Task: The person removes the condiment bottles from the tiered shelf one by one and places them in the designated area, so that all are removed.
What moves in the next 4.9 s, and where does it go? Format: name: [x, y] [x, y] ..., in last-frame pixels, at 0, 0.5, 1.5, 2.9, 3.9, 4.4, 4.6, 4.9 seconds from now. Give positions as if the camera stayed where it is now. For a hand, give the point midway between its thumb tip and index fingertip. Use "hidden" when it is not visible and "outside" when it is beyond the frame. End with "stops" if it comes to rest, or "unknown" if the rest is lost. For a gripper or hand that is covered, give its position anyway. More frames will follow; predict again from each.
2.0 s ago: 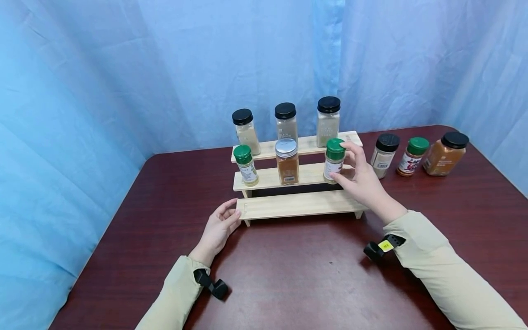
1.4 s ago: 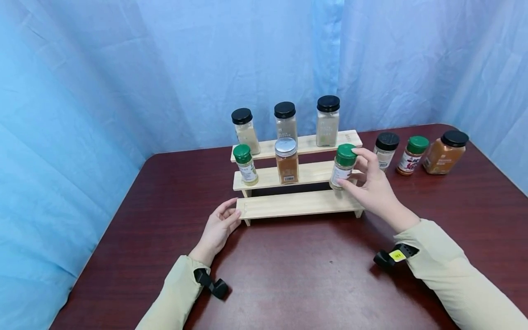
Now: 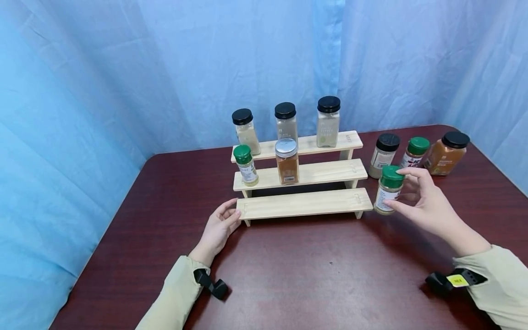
small green-capped spice bottle: [389, 191] [397, 189] [389, 177] stops
right hand: [396, 187] [403, 182] [393, 171] [396, 170] [398, 161] [379, 156] [369, 154] [343, 154]

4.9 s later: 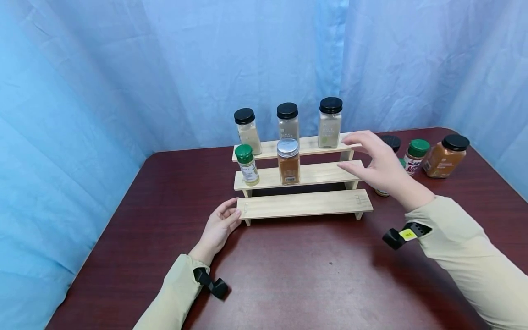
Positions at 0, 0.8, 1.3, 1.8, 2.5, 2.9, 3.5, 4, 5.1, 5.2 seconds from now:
silver-lidded jar of brown spice: [289, 162] [289, 162] [289, 162] [289, 162] [289, 162] [291, 166] [307, 177] [316, 189] [379, 201] [388, 198]
right hand: [344, 155] [303, 157] [294, 160] [292, 161] [290, 160] [292, 163] [307, 176] [318, 186] [380, 199] [390, 198]

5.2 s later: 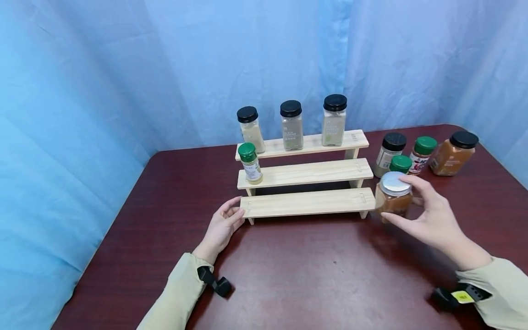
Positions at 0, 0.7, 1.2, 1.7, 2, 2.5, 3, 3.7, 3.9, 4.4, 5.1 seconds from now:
silver-lidded jar of brown spice: [394, 197] [443, 184] [444, 175] [430, 174] stops
right hand: [396, 197] [447, 180] [449, 167] [437, 165] [436, 166] [437, 167] [437, 167] [440, 166] [439, 165] [441, 156] [392, 163]

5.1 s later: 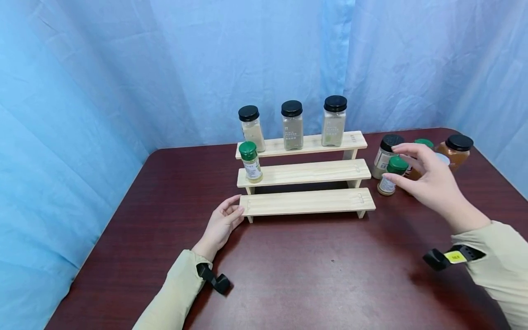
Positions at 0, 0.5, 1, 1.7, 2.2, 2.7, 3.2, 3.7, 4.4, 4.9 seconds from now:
green-capped bottle of yellowish spice: [251, 161] [251, 161] [251, 161] [251, 161] [251, 161] [251, 162] [251, 162] [255, 167] [272, 178] [282, 187]
right hand: [390, 164] [340, 174] [301, 174] [266, 161] [256, 162] [255, 162] [255, 161] [259, 165] [275, 174] [288, 183]

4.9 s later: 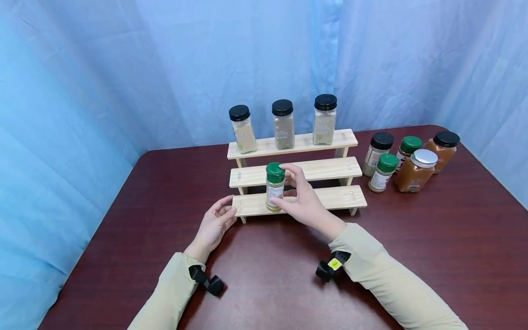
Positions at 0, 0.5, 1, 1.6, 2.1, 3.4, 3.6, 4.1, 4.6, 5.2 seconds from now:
green-capped bottle of yellowish spice: [275, 186] [288, 193] [306, 194] [372, 190] [445, 174] [450, 170] stops
right hand: [280, 183] [294, 190] [313, 191] [380, 187] [455, 169] [459, 162] [457, 164] [459, 165] [458, 164] [459, 160]

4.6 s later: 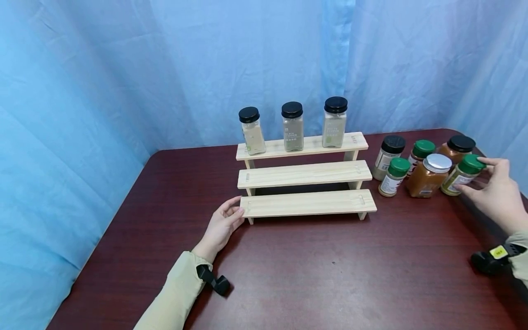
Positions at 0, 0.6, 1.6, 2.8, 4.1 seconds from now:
right hand: [474, 170] [474, 165] [468, 138] [368, 129] [338, 121]

